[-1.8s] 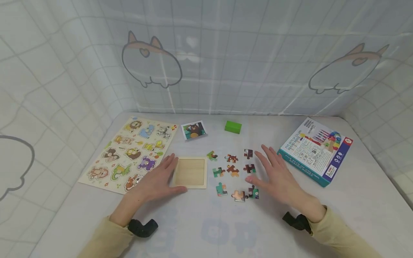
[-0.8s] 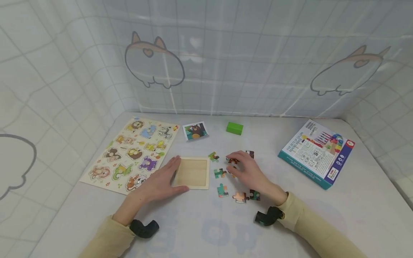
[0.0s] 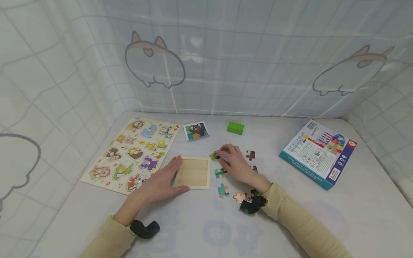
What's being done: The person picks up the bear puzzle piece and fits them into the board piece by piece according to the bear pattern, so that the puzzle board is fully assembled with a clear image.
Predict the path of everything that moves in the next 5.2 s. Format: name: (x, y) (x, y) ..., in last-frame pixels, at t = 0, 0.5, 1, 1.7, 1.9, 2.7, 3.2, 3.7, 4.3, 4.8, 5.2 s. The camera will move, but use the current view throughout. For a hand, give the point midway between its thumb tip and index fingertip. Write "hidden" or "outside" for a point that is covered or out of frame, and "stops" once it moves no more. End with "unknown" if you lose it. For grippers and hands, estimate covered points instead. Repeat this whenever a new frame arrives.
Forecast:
light green corner puzzle piece: (214, 156) (215, 157) (216, 159) (217, 159) (216, 159) (211, 160) (198, 162) (190, 164) stops
right hand: (212, 157) (212, 158) (213, 161) (214, 160) (214, 160) (208, 161) (195, 163) (187, 164) stops

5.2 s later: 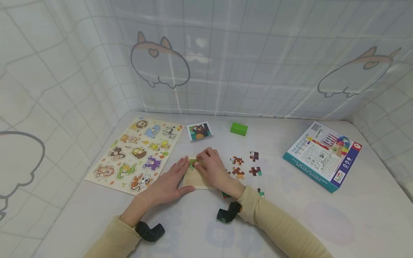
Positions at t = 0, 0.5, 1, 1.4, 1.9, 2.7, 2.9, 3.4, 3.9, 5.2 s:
right hand: (189, 163) (189, 162) (189, 162) (189, 163) (191, 164) (219, 168) (226, 167) (235, 161) stops

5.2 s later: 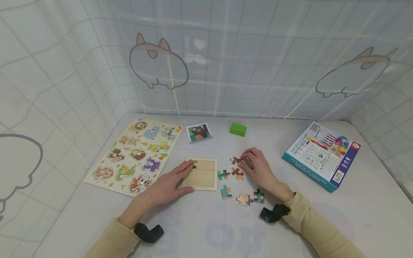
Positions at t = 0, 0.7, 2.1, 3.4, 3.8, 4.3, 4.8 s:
brown bear face puzzle piece: (236, 161) (236, 158) (210, 163) (202, 162) stops
right hand: (235, 163) (234, 161) (207, 166) (199, 164) stops

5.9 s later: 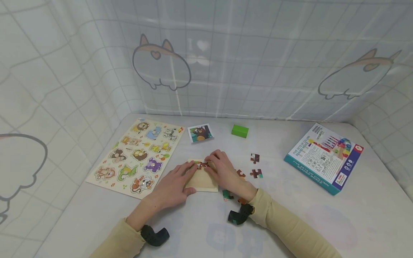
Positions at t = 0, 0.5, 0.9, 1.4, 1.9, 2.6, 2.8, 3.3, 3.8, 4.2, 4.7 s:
right hand: (199, 166) (198, 165) (199, 165) (199, 165) (199, 165) (207, 166) (215, 165) (238, 162) (247, 161) (251, 161) (253, 159)

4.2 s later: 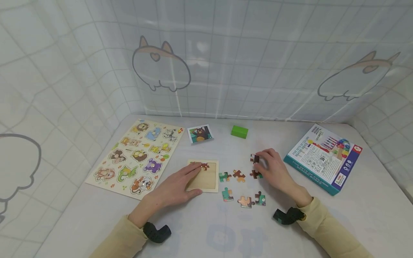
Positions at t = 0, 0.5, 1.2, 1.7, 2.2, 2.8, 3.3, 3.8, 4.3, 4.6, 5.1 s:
dark purple corner puzzle piece: (255, 158) (255, 159) (254, 160) (255, 160) (254, 160) (254, 160) (247, 161) (227, 164) (213, 163) stops
right hand: (251, 161) (253, 160) (253, 161) (253, 161) (253, 161) (253, 162) (244, 162) (225, 166) (210, 165) (209, 167) (208, 168)

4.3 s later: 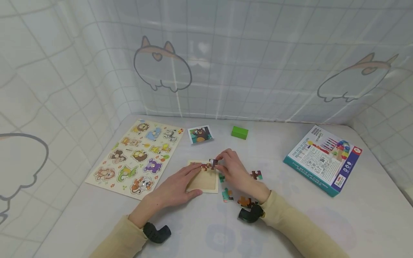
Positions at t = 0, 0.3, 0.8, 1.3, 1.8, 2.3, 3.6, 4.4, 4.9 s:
right hand: (211, 165) (209, 167) (208, 168) (208, 169) (207, 169) (208, 169) (210, 166) (221, 179) (221, 180)

